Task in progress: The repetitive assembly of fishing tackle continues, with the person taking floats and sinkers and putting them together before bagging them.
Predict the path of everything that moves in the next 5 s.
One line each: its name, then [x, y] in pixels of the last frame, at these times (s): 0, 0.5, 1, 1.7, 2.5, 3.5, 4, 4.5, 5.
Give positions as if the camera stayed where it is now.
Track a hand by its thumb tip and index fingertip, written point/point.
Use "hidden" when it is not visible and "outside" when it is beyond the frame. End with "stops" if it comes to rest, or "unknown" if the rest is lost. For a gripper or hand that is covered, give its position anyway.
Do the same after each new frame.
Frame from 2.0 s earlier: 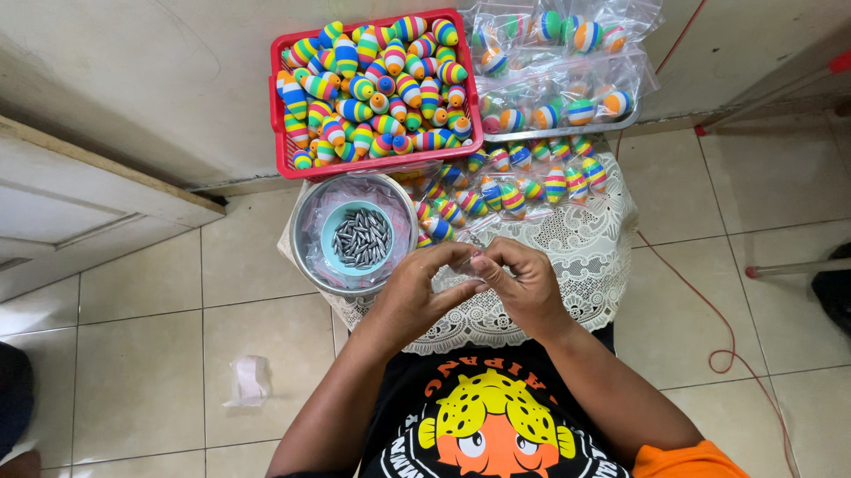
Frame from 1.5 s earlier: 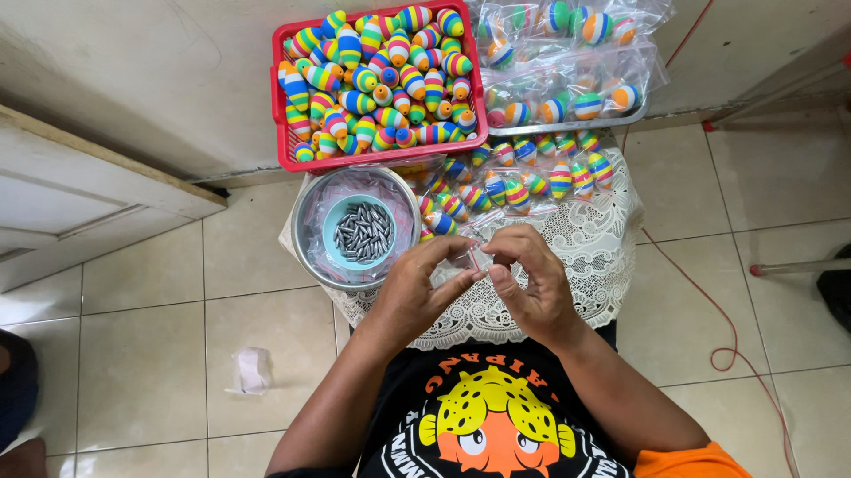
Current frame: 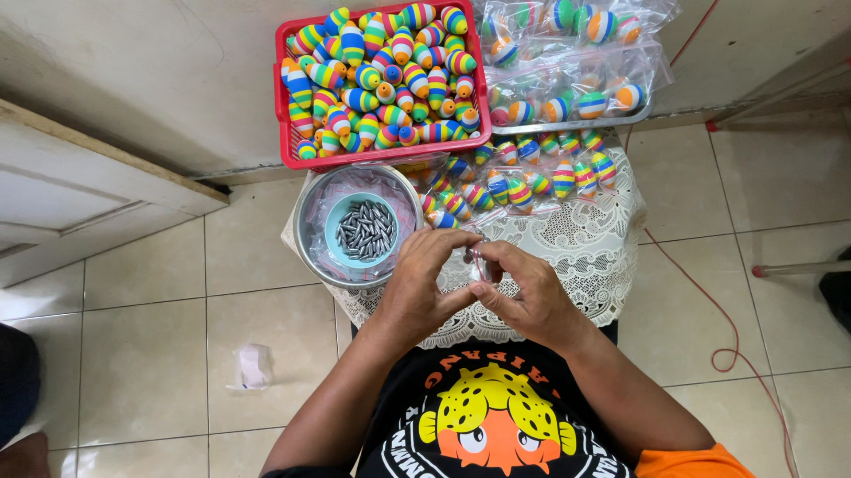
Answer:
small clear zip bag: [472, 264] [461, 258] [460, 259] [456, 256] [418, 256] [406, 249] [415, 237] [434, 246] [446, 239]
rainbow-striped fishing float: [468, 117] [468, 117] [468, 117] [468, 117] [468, 117] [467, 114] [470, 188] [444, 238] [441, 238]
left hand: [489, 288]/[479, 237] [481, 274]/[471, 229] [480, 274]/[473, 236] [478, 271]/[469, 233] [445, 263]/[425, 228] [436, 259]/[413, 225] [444, 245]/[417, 207] [467, 249]/[449, 211] [470, 255]/[430, 189]
right hand: [474, 283]/[469, 254] [473, 287]/[468, 263] [473, 285]/[465, 256] [472, 274]/[464, 260] [489, 181]/[495, 162] [469, 125]/[478, 107] [480, 202]/[489, 173] [461, 245]/[465, 228] [473, 239]/[464, 238]

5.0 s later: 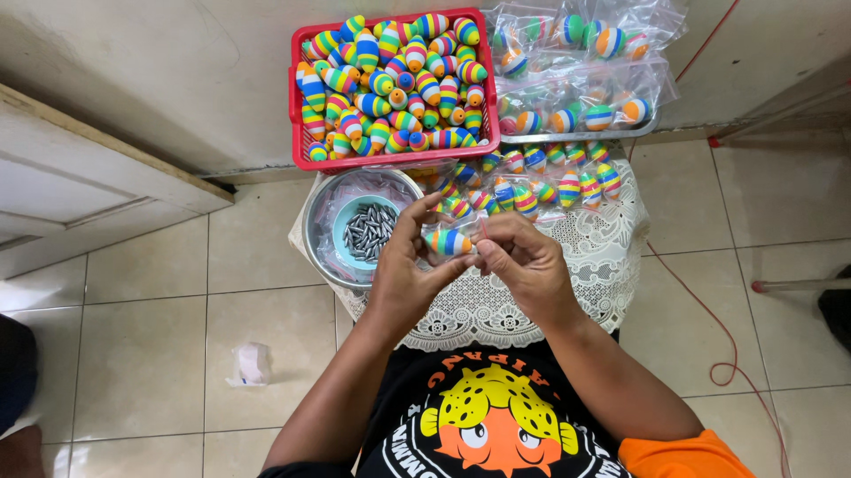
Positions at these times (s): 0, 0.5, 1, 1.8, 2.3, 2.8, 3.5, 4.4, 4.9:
small clear zip bag: [453, 243] [457, 240] [460, 250] [463, 259] [465, 273] [467, 270] [472, 272] [474, 283] [471, 281]
rainbow-striped fishing float: [449, 242] [441, 241] [452, 259] [459, 269] [462, 284] [470, 281] [470, 285] stops
left hand: [476, 259]/[439, 193] [471, 251]/[459, 222] [454, 245]/[451, 242] [457, 239]/[454, 240] [474, 254]/[471, 246] [477, 262]/[474, 251] [477, 259]/[476, 258] [477, 271]/[476, 274] [467, 266]/[469, 268]
right hand: [480, 244]/[472, 242] [476, 253]/[466, 255] [484, 255]/[486, 260] [484, 254]/[484, 251] [469, 269]/[470, 262] [471, 273]/[470, 270] [471, 277]/[472, 275] [476, 282]/[475, 278] [471, 279]/[468, 274]

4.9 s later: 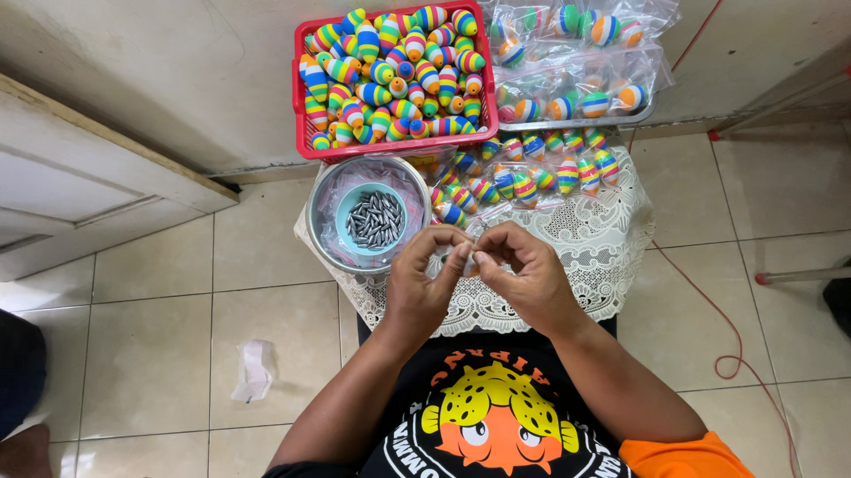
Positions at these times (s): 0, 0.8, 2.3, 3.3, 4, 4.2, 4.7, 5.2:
right hand: [470, 260]/[467, 254] [488, 253]/[489, 244] [474, 256]/[477, 251] [479, 253]/[483, 250] [470, 256]/[468, 250] stops

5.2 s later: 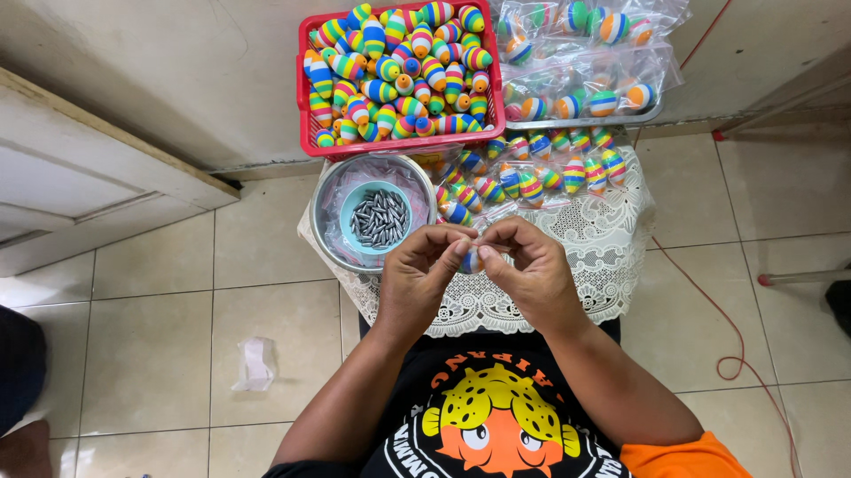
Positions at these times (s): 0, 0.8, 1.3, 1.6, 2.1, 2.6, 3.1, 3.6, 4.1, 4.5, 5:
small clear zip bag: [472, 255] [469, 257] [462, 255] [478, 288] [488, 275] [508, 266] [505, 242] [506, 246] [491, 221] [455, 182] [442, 176]
rainbow-striped fishing float: [469, 262] [469, 263] [457, 261] [475, 296] [480, 278] [504, 268] [501, 242] [503, 247] [489, 222] [455, 182] [442, 176]
left hand: [467, 243]/[469, 244] [465, 242]/[465, 245] [449, 239]/[450, 245] [479, 272]/[478, 274] [500, 283]/[493, 273] [497, 304]/[483, 273] [487, 284]/[475, 256] [490, 288]/[478, 260] [494, 277]/[482, 246] [490, 278]/[477, 239] [488, 275]/[476, 239]
right hand: [474, 251]/[475, 245] [473, 253]/[472, 255] [480, 264]/[481, 266] [487, 292]/[489, 281] [511, 268]/[508, 265] [522, 266]/[519, 261] [519, 240]/[521, 238] [519, 244]/[525, 241] [499, 217]/[502, 212] [462, 205]/[460, 199] [449, 199]/[444, 195]

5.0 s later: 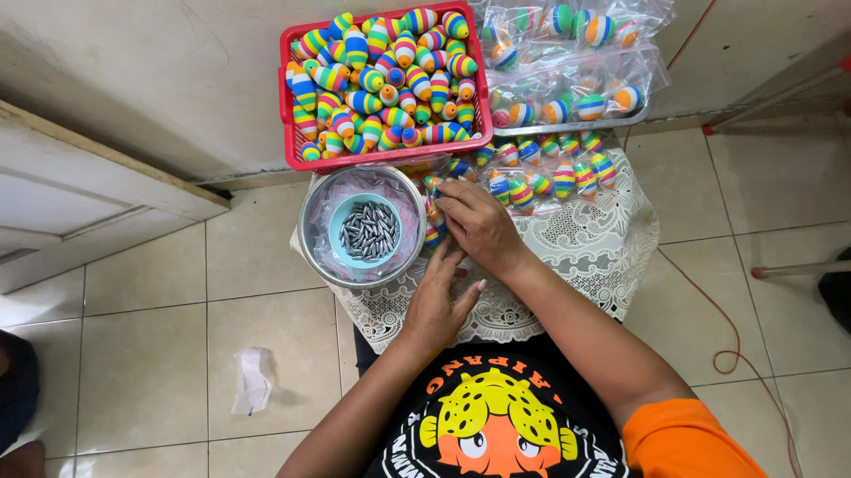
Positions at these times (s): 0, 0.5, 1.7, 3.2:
left hand: [483, 285]/[470, 249] [482, 289]/[471, 254] [478, 294]/[475, 280] [317, 213]/[322, 203]
right hand: [441, 209]/[436, 205] [474, 204]/[451, 176] [493, 259]/[487, 254] [492, 262]/[488, 259]

